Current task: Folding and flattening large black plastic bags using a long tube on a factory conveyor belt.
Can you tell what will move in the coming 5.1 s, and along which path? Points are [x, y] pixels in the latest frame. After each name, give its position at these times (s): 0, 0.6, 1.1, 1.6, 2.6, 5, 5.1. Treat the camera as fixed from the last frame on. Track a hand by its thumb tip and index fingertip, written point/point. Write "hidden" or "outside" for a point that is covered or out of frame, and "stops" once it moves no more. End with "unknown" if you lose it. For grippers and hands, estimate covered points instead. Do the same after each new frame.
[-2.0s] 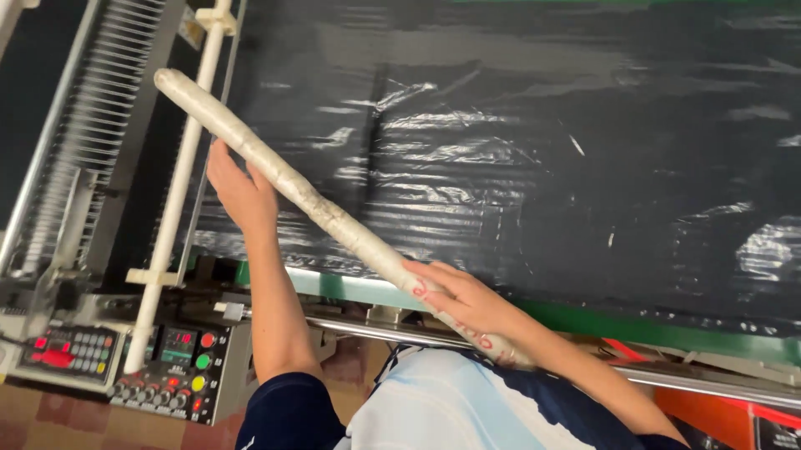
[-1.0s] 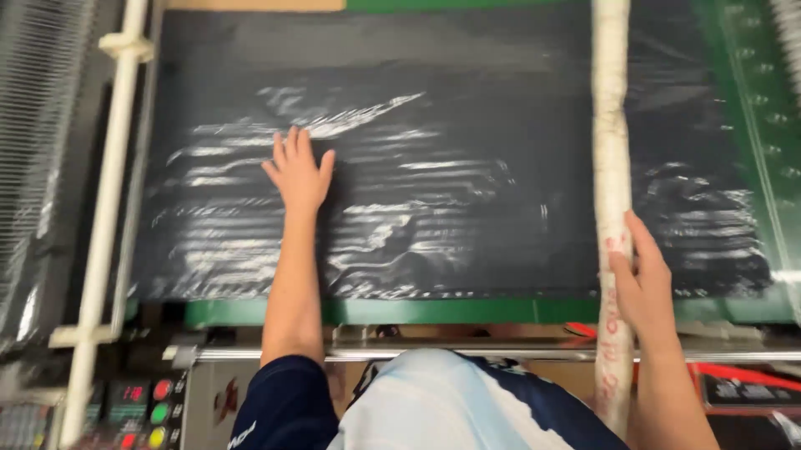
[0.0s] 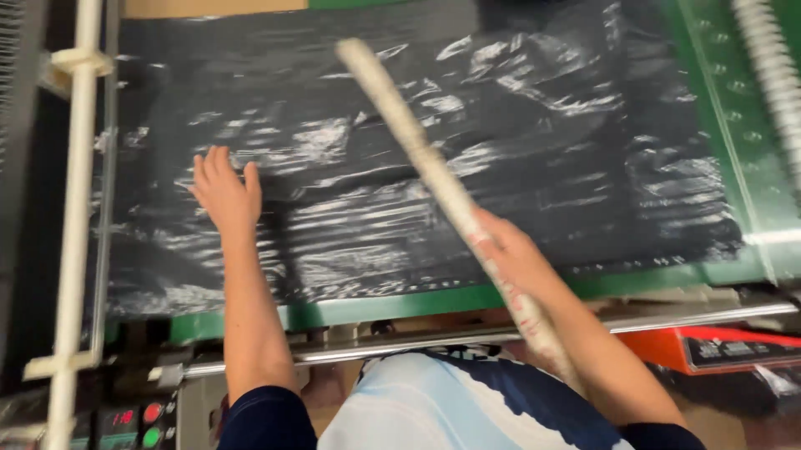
long white wrapped tube: [457, 206] [628, 205] [309, 238] [375, 206] [505, 170] [317, 200] [258, 220]
black plastic bag: [388, 156] [411, 157] [421, 159] [421, 159] hidden hidden hidden
black plastic bag: hidden hidden hidden [309, 164] [423, 158] hidden hidden
left hand: [251, 167]/[225, 150] [315, 162]/[288, 144] [199, 186]/[172, 168] [216, 176]/[192, 165] [296, 159]/[270, 137] [271, 125]/[253, 116] [226, 174]/[208, 168]
right hand: [481, 239]/[473, 209] [629, 216]/[643, 192] [405, 299]/[376, 267] [433, 265]/[418, 229] [536, 234]/[532, 193] [419, 292]/[399, 252] [378, 307]/[358, 269]

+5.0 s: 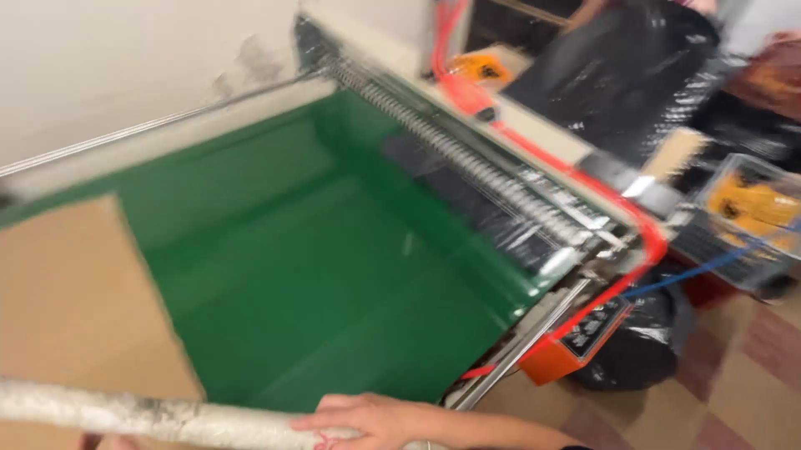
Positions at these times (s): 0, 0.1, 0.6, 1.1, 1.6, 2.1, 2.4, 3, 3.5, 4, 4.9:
long white wrapped tube: [188, 423] outside [237, 408] [479, 269] [453, 250] [252, 374] outside outside [485, 293] [462, 273] [301, 357]
black plastic bag: hidden hidden [184, 375] [233, 356] [256, 343] [263, 331] [263, 331] [263, 331] hidden hidden hidden
black plastic bag: hidden hidden hidden hidden hidden hidden hidden [127, 416] [267, 330] [273, 331] hidden
left hand: [115, 378]/[90, 381] outside outside [270, 397]/[239, 379] [319, 401]/[298, 372] [168, 413]/[122, 405] outside outside [189, 409]/[153, 404] [226, 398]/[196, 384] outside
right hand: [331, 449]/[296, 422] outside [310, 426]/[288, 399] [475, 267]/[475, 248] [461, 264]/[459, 242] [337, 395]/[316, 367] outside outside [470, 272]/[467, 254] [459, 271]/[459, 251] [357, 377]/[335, 352]

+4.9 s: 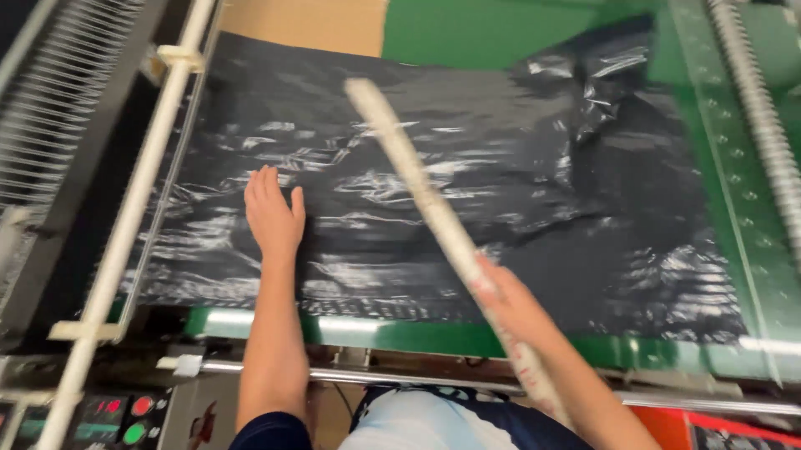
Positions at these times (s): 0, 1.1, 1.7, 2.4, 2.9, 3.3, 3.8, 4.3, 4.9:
long white wrapped tube: [453, 240] [358, 256] [549, 268] [652, 315] [323, 257] [477, 255] [649, 307] [677, 333] [407, 249]
black plastic bag: [432, 200] [467, 200] hidden hidden hidden hidden hidden hidden hidden
black plastic bag: hidden hidden [439, 200] [442, 202] [460, 207] hidden hidden hidden hidden
black plastic bag: hidden hidden hidden hidden [209, 169] [440, 192] [435, 205] [440, 204] [642, 213]
left hand: [297, 190]/[273, 171] [255, 186]/[241, 171] [306, 198]/[287, 176] [336, 211]/[320, 186] [239, 188]/[214, 174] [272, 181]/[248, 167] [367, 189]/[341, 167] [368, 191]/[343, 166] [267, 169]/[248, 154]
right hand: [485, 291]/[481, 258] [418, 319]/[399, 285] [557, 297]/[559, 265] [650, 293]/[663, 274] [411, 336]/[393, 303] [498, 297]/[496, 263] [642, 332]/[647, 316] [667, 319]/[677, 300] [448, 303]/[438, 277]

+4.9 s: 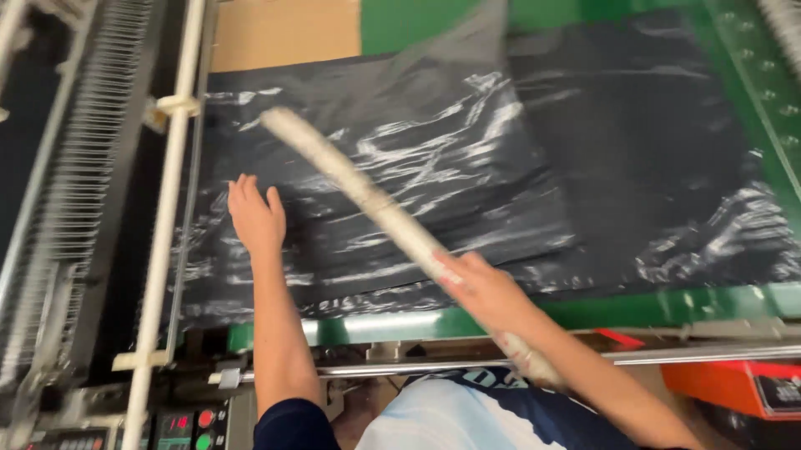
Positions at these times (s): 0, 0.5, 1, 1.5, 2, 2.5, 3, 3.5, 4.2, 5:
long white wrapped tube: [407, 238] [692, 268] [735, 258] [449, 229] [681, 271] [505, 227] [258, 265] [562, 230] [534, 238] [352, 232]
black plastic bag: [376, 188] [424, 195] [431, 204] [516, 178] hidden hidden hidden hidden hidden hidden
black plastic bag: hidden hidden hidden [312, 208] [440, 189] [446, 180] [446, 180] hidden hidden hidden
black plastic bag: hidden hidden hidden hidden hidden hidden hidden [428, 171] [435, 186] [626, 170]
left hand: [272, 188]/[253, 178] [362, 196]/[338, 177] [529, 242]/[519, 240] [662, 248]/[666, 236] [538, 280]/[542, 265] [335, 180]/[314, 167] [225, 194]/[205, 178] [313, 176]/[295, 161] [357, 181]/[333, 162] [230, 170]/[209, 147]
right hand: [454, 284]/[442, 260] [687, 246]/[698, 222] [732, 263]/[749, 226] [547, 337]/[523, 295] [675, 273]/[680, 243] [553, 297]/[541, 256] [380, 319]/[351, 294] [571, 268]/[572, 234] [549, 264]/[547, 238] [456, 304]/[437, 272]

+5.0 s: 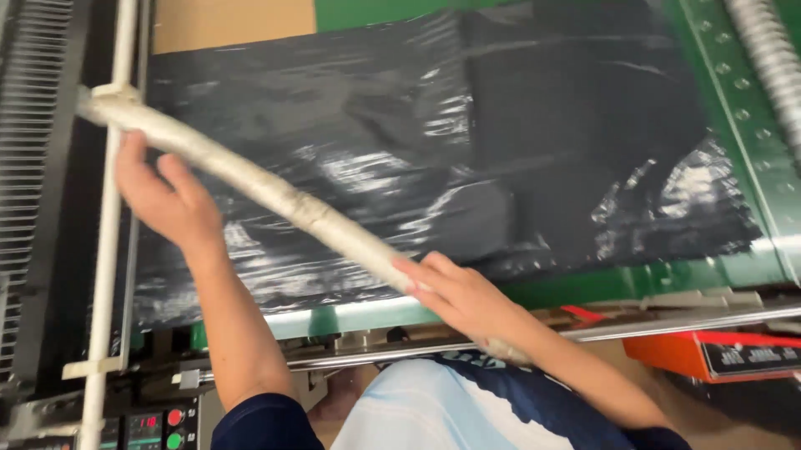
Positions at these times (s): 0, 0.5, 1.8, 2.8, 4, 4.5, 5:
long white wrapped tube: [313, 219] [668, 234] [520, 216] [653, 230] [559, 198] [561, 154] [365, 242]
black plastic bag: [319, 169] [397, 178] hidden hidden hidden hidden hidden
black plastic bag: hidden hidden [386, 185] [407, 175] outside stops
left hand: [171, 159]/[147, 135] [345, 194]/[320, 175] [281, 181]/[259, 167] [351, 178]/[329, 156] [280, 204]/[271, 185] unknown
right hand: [423, 288]/[404, 256] [662, 235]/[678, 211] [531, 237]/[529, 211] [651, 226]/[663, 193] [564, 272]/[568, 240] [561, 286]/[571, 250] [406, 300]/[392, 266]

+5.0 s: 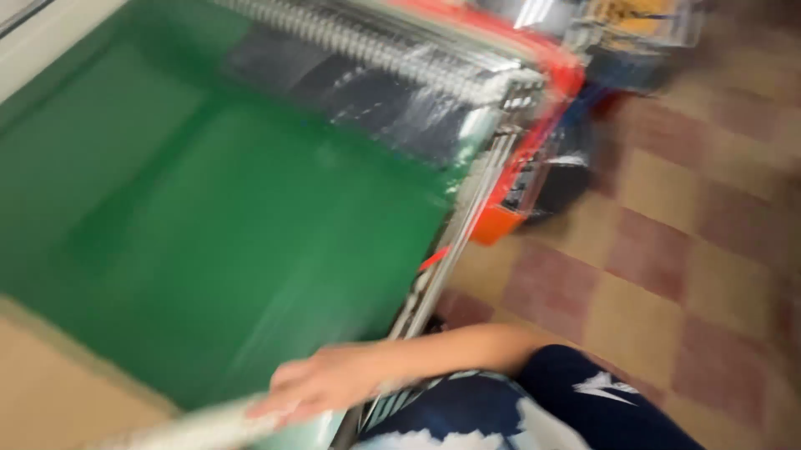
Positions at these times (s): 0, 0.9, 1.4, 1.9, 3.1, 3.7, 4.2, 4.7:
long white wrapped tube: [200, 427] [380, 246] [408, 213] [360, 211] outside [408, 196] [330, 202] outside
black plastic bag: hidden [140, 393] [210, 328] [206, 325] [206, 325] hidden hidden hidden
black plastic bag: hidden hidden hidden hidden outside [240, 227] [257, 216] [257, 216]
left hand: [66, 437]/[47, 430] [165, 436]/[119, 448] [235, 395]/[197, 390] [224, 390]/[205, 383] outside [180, 319]/[140, 317] unknown
right hand: [290, 420]/[250, 412] [366, 241]/[355, 226] [409, 214]/[393, 192] [375, 230]/[356, 204] outside [395, 184]/[386, 167] [352, 234]/[334, 203] outside

